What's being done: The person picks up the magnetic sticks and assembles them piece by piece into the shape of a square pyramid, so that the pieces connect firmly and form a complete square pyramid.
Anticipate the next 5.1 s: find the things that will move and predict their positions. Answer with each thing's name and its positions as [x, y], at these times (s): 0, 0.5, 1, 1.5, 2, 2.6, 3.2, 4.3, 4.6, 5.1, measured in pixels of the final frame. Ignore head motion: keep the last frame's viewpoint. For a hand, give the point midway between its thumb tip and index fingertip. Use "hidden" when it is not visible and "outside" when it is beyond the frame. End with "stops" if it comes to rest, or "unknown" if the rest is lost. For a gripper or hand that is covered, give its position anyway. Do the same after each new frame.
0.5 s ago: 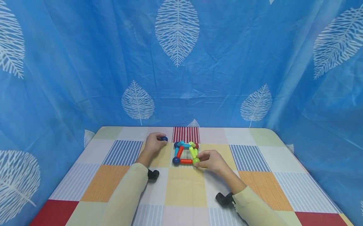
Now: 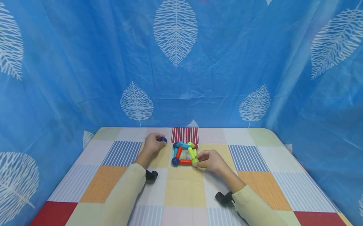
dark blue magnetic ball: [164, 140] [170, 141] [178, 141] [182, 143] [183, 143] stops
left hand: [166, 140] [172, 141] [180, 141] [185, 143] [186, 144] [188, 145] [184, 146] [178, 156] stops
right hand: [196, 163] [196, 163] [196, 163] [196, 163] [195, 162] [194, 159] [194, 153] [195, 149] [190, 144] [190, 145]

